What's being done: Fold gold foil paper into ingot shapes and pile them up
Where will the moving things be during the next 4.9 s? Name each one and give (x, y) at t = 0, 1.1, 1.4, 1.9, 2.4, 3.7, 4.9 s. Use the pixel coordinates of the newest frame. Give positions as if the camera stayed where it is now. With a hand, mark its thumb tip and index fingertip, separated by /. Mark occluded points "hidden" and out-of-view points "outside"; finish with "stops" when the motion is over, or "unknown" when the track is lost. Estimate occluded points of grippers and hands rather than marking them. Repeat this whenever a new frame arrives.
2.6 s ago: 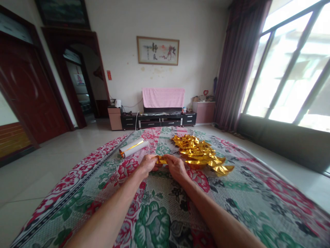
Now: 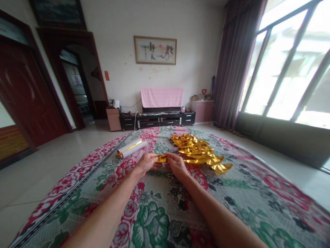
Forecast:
left hand: (160, 159)/(163, 157) (160, 158)/(163, 157) (160, 159)/(164, 157) (156, 153)/(158, 156) (158, 156)/(160, 158) (158, 157)/(161, 157) (158, 159)/(162, 157)

